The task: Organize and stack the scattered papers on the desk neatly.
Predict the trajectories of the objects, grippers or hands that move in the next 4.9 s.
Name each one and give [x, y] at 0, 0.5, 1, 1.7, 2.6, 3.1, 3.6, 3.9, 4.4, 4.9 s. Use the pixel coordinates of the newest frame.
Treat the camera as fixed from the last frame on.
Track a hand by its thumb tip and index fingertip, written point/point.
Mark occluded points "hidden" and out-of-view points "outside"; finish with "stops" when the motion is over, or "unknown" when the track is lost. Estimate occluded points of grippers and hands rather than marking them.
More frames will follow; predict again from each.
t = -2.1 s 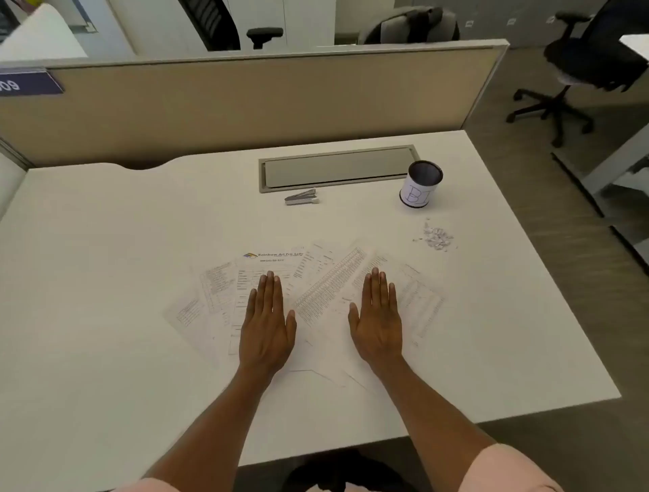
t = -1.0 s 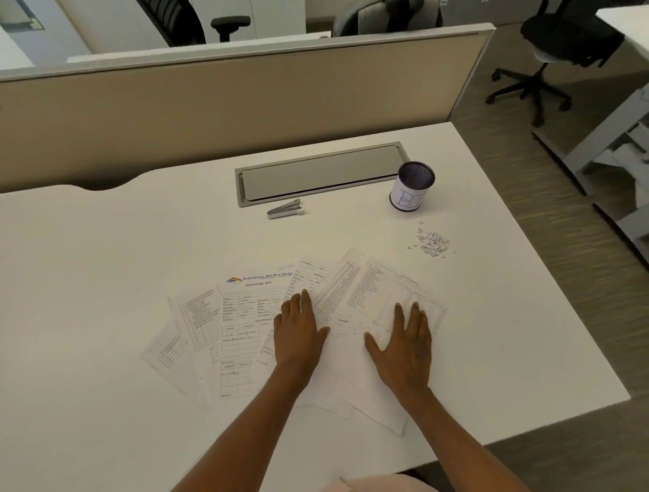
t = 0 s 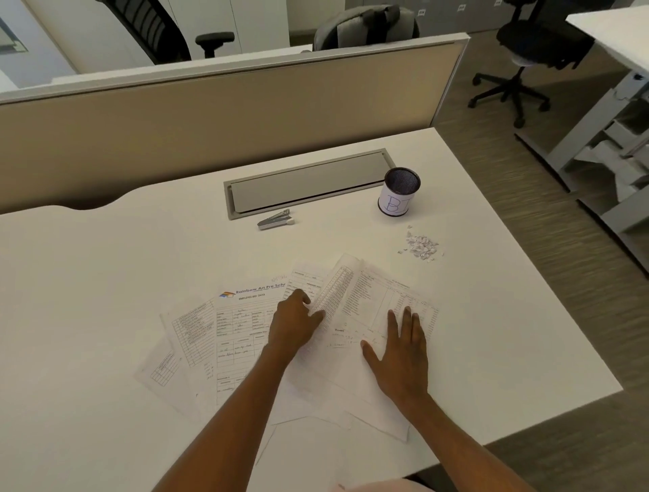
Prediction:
stack of printed papers: [350, 343] [343, 342] [326, 350] [373, 356] [374, 368] [337, 349] [327, 342] [329, 351] [333, 377] [327, 396]
left hand: [324, 312]/[308, 305] [306, 306]/[310, 306] [304, 318]/[309, 315] [302, 321]/[291, 313] [285, 333]/[280, 327] [278, 320]/[289, 320] [285, 329]/[287, 320] [284, 332]/[286, 322] [224, 360]/[182, 356] [219, 372]/[178, 375]
right hand: [364, 340]/[395, 312] [344, 335]/[368, 304] [351, 322]/[380, 296] [405, 342]/[403, 331] [403, 346]/[400, 335] [367, 326]/[367, 317] [367, 317]/[386, 302] [363, 334]/[359, 323] [368, 355]/[367, 342] [365, 369]/[364, 354]

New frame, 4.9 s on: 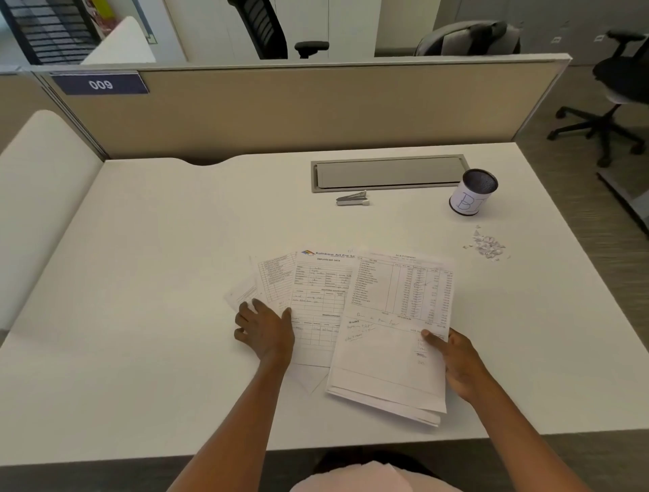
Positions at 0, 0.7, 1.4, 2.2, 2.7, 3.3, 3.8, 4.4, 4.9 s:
stack of printed papers: [393, 333] [387, 335] [381, 335] [374, 322] [366, 312] [372, 296] [406, 303] [400, 318] [370, 311]
left hand: [288, 311]/[254, 306] [286, 313]/[263, 304] [285, 306]/[267, 296] [307, 304]/[312, 292] [324, 297]/[328, 297] [328, 300]/[332, 285] [303, 296]/[278, 281] [298, 291]/[297, 279] [302, 262]/[305, 263]
right hand: [421, 334]/[420, 322] [415, 336]/[415, 324] [412, 335]/[411, 324] [409, 322]/[410, 310] [394, 301]/[403, 290] [403, 285]/[399, 281] [434, 302]/[426, 294] [425, 308]/[418, 298] [394, 297]/[390, 287]

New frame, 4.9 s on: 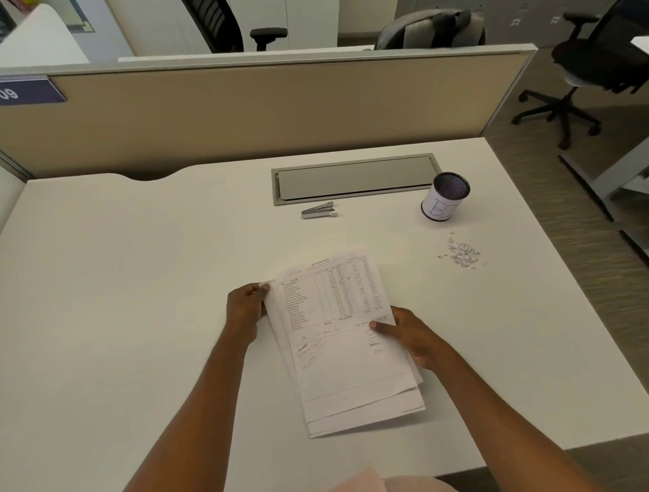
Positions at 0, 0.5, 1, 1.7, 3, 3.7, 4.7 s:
stack of printed papers: [345, 340] [334, 340] [331, 328] [339, 285] [349, 296] [357, 312] [343, 300]
left hand: [267, 289]/[270, 290] [278, 282]/[278, 282] [293, 286]/[295, 279] [301, 274]/[305, 252] [322, 307]/[317, 313] [279, 298]/[281, 294] [305, 315]/[296, 300]
right hand: [369, 324]/[364, 311] [359, 323]/[356, 306] [364, 306]/[381, 287] [377, 288]/[376, 278] [378, 306]/[384, 286] [402, 287]/[399, 287] [382, 316]/[383, 303]

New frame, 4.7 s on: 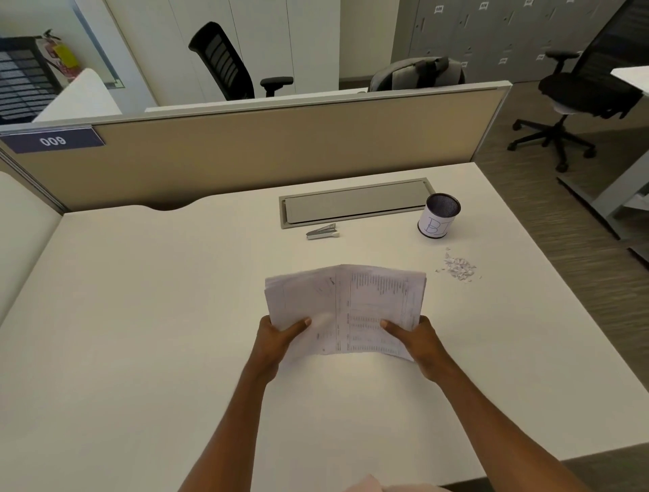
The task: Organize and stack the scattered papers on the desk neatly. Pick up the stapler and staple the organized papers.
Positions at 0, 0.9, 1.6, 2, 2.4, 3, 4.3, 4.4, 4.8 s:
stack of printed papers: [345, 309] [328, 326] [335, 311] [332, 327] [334, 328] [335, 320] [334, 337] [332, 342] [335, 351]
small silver stapler: [322, 232] [322, 232] [322, 232] [322, 232] [322, 232] [319, 235] [334, 265] [335, 267] [342, 272]
left hand: [310, 323]/[301, 310] [314, 278]/[313, 291] [306, 305]/[311, 305] [289, 289]/[298, 288] [293, 296]/[301, 302] [299, 290]/[305, 289] [305, 297]/[319, 291] [306, 299]/[320, 293] [314, 307]/[330, 302]
right hand: [382, 324]/[383, 312] [391, 292]/[373, 284] [358, 314]/[359, 305] [355, 318]/[355, 305] [343, 250]/[345, 235] [330, 236]/[326, 233] [325, 276]/[326, 257] [327, 281]/[329, 262] [329, 287]/[335, 275]

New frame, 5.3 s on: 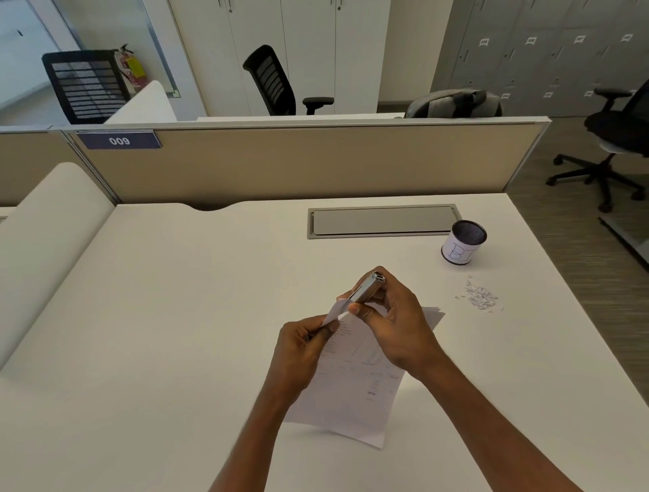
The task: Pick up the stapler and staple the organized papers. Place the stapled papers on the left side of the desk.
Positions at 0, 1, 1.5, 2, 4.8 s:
stack of printed papers: [353, 370] [345, 362] [336, 365] [324, 348] [299, 350]
small silver stapler: [365, 289] [394, 265] [376, 249] [360, 254] [367, 255]
left hand: [332, 322]/[346, 320] [310, 317]/[324, 319] [304, 320]/[317, 323] [295, 307]/[305, 310] [336, 209]/[351, 210]
right hand: [348, 302]/[359, 297] [386, 279]/[391, 264] [378, 257]/[376, 251] [372, 255]/[367, 258] [367, 296]/[377, 265]

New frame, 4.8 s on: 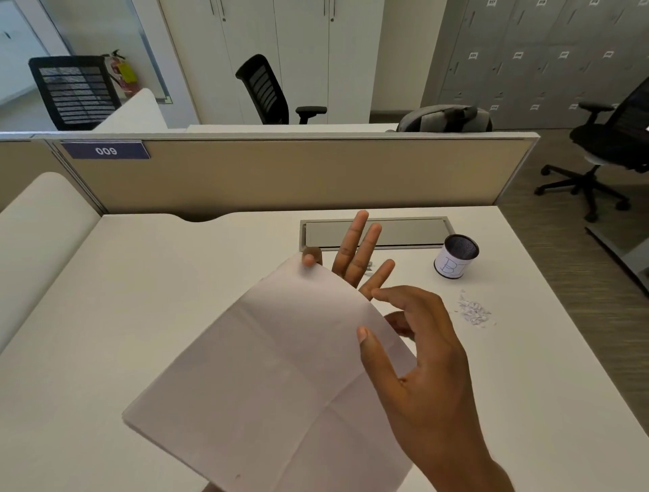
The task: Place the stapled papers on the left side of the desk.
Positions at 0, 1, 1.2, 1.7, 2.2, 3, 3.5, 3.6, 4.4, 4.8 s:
stack of printed papers: [289, 385] [282, 354] [302, 326] [303, 308] [292, 333] [248, 329] [246, 325] [246, 317] [247, 257] [247, 257]
left hand: [328, 234]/[343, 237] [308, 239]/[322, 239] [290, 238]/[305, 251] [247, 251]/[243, 238] [268, 342]/[272, 330] [219, 364]/[221, 363] [207, 385]/[206, 383] [207, 375]/[204, 373] [208, 299]/[206, 295] [203, 300]/[202, 298]
right hand: [359, 329]/[370, 297] [345, 313]/[360, 281] [362, 302]/[337, 298] [339, 318]/[334, 308] [319, 345]/[317, 332] [280, 340]/[280, 335] [291, 376]/[292, 369] [292, 368]/[291, 360] [289, 302]/[288, 295] [290, 300]/[290, 296]

